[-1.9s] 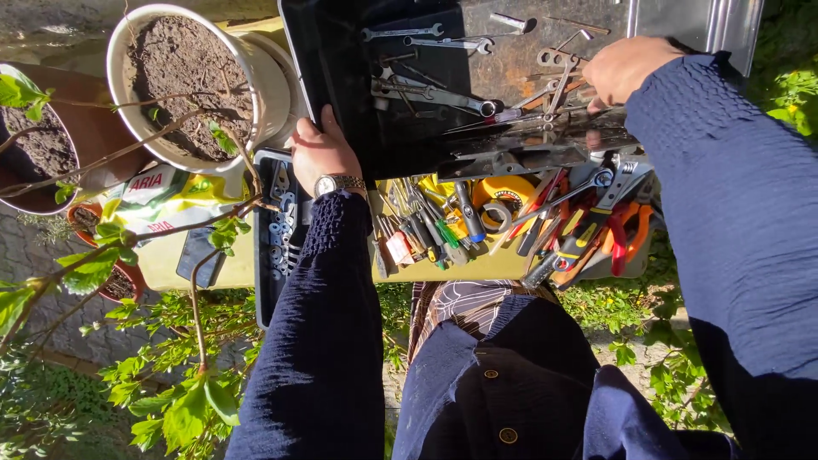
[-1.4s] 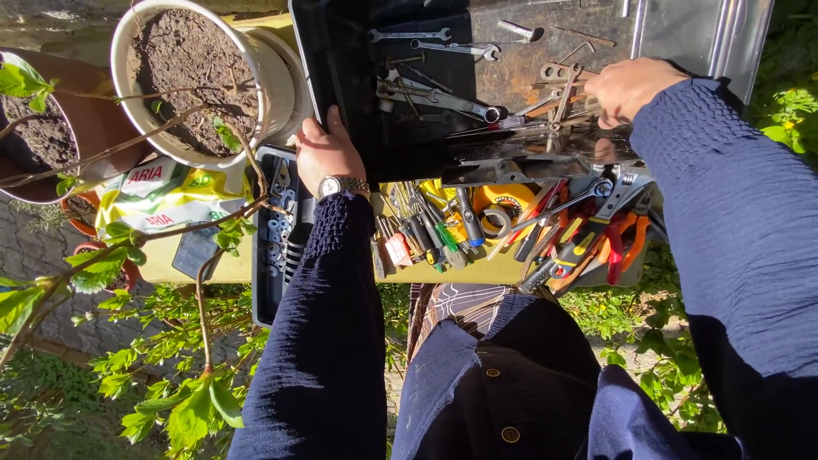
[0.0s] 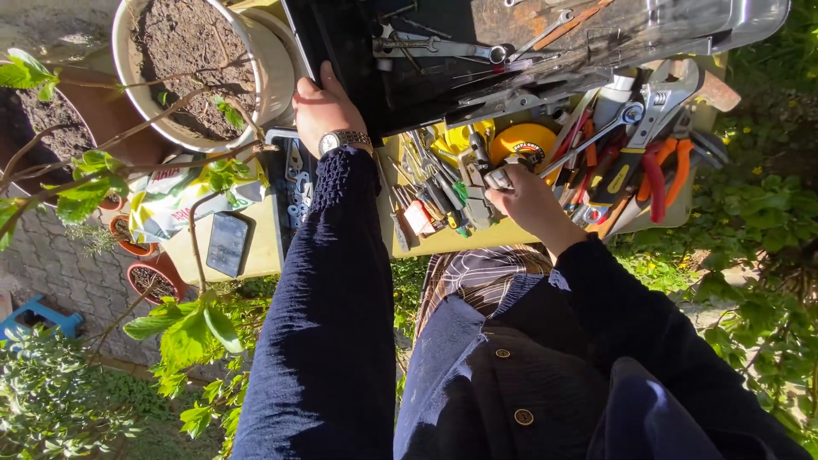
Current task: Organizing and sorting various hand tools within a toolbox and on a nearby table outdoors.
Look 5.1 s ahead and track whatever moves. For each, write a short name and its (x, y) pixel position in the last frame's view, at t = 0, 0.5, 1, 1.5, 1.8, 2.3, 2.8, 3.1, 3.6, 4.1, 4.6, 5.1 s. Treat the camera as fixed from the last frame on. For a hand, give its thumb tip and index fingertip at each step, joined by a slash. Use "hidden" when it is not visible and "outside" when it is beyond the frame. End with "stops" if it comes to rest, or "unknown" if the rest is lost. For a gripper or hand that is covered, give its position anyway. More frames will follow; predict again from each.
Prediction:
black plastic toolbox: (524, 13) (526, 15) (523, 12) (523, 10) (522, 10) (526, 10) (524, 5) (519, 2) outside outside outside outside
cylindrical metal socket adapter: (500, 178) (532, 193) (530, 177) (534, 181) (549, 171) (556, 148) (525, 133) stops
small silver wrench: hidden hidden outside outside outside outside outside outside outside outside (463, 182) hidden
right hand: (492, 193)/(500, 187) (554, 163)/(519, 191) (551, 171)/(519, 166) (542, 195)/(531, 166) (550, 180)/(546, 164) (563, 168)/(566, 147) (627, 30)/(631, 13) outside outside outside (469, 207)/(473, 197) (545, 71)/(548, 64)

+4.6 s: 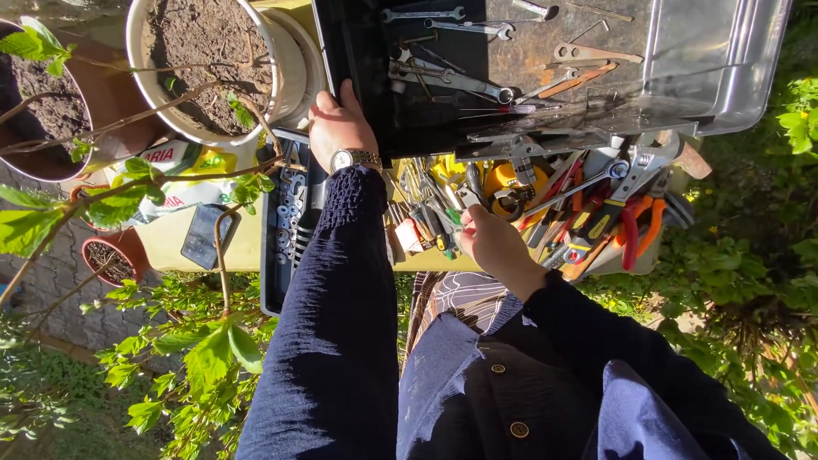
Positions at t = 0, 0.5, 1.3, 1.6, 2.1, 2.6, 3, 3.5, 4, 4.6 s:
black plastic toolbox: (543, 46) (544, 44) (538, 44) (545, 42) (541, 56) (543, 46) (535, 41) (542, 36) (542, 40) (543, 63)
short silver metal tool: hidden hidden (553, 54) (542, 88) (440, 221) (428, 197) stops
thin rusty rod: (599, 11) (599, 11) (599, 11) (599, 11) (599, 11) (599, 11) (599, 11) (580, 12) (586, 62) (465, 240)
right hand: (463, 235)/(467, 226) (555, 127)/(558, 121) (546, 60)/(553, 68) (577, 86)/(562, 69) (462, 228)/(447, 221) (509, 195)/(508, 183) (599, 31)/(606, 12) (595, 40)/(618, 31) (586, 92)/(589, 88) (481, 233)/(482, 228)

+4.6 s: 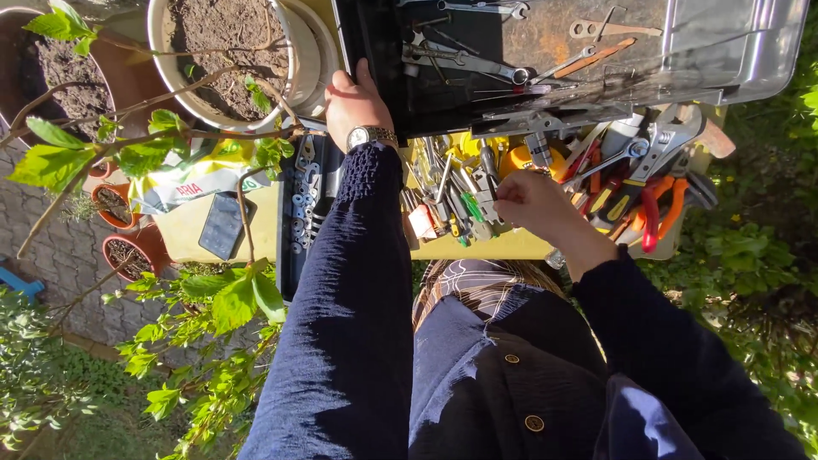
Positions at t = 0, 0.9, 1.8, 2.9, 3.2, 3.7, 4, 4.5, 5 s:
black plastic toolbox: (562, 31) (558, 11) (560, 5) (557, 17) (553, 12) (559, 1) (566, 3) (568, 5) (561, 8)
right hand: (499, 206)/(500, 202) (616, 4)/outside (618, 27)/(627, 19) (611, 77)/(619, 80) (631, 58)/(649, 69) (619, 71)/(625, 67) (621, 90)/(624, 80) (617, 78)/(630, 63) (609, 60)/(613, 42)

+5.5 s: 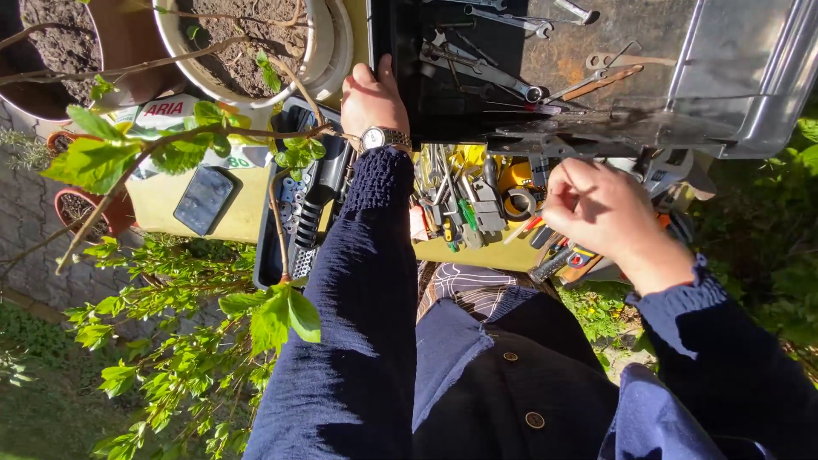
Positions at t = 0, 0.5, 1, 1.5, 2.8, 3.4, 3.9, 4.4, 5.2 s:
black plastic toolbox: (588, 49) (590, 63) (587, 44) (596, 30) (591, 59) (591, 51) (589, 36) (588, 39) (580, 55)
rusty flat spanner with holes: (628, 61) (628, 61) (628, 61) (628, 61) (535, 196) (533, 201) hidden hidden hidden
small dark hex key: (619, 56) (619, 56) (619, 56) (631, 36) hidden hidden hidden hidden hidden
rusty orange blade: (602, 82) (602, 82) (602, 82) (602, 82) (602, 82) (602, 82) (602, 82) (581, 92) (618, 47)
slim steel wrench: (574, 87) (574, 87) (574, 87) (574, 87) (574, 87) (574, 87) (574, 87) (564, 97) (597, 35)
right hand: (556, 202)/(562, 199) (553, 205)/(555, 206) (663, 109)/(671, 104) (639, 52)/(630, 52) (527, 204)/(525, 201) (528, 205)/(538, 204) (608, 89)/(601, 69) (607, 82)/(595, 87) (644, 60)/(642, 55)

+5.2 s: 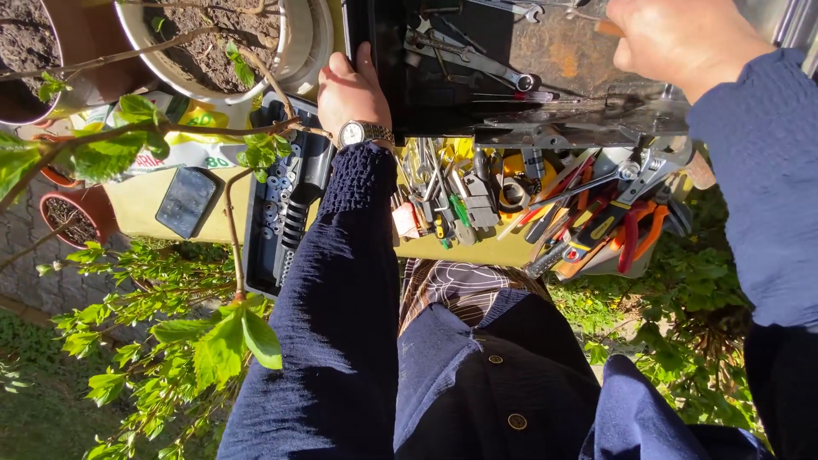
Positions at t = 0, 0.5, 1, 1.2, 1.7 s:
rusty orange blade: (608, 27) (623, 223) (619, 228) (617, 218) hidden
slim steel wrench: (587, 15) (630, 205) (586, 212) (571, 192) hidden
right hand: (636, 40)/(634, 34) (613, 226)/(616, 226) (619, 222)/(627, 239) (623, 209)/(624, 222) (620, 166)/(630, 169)

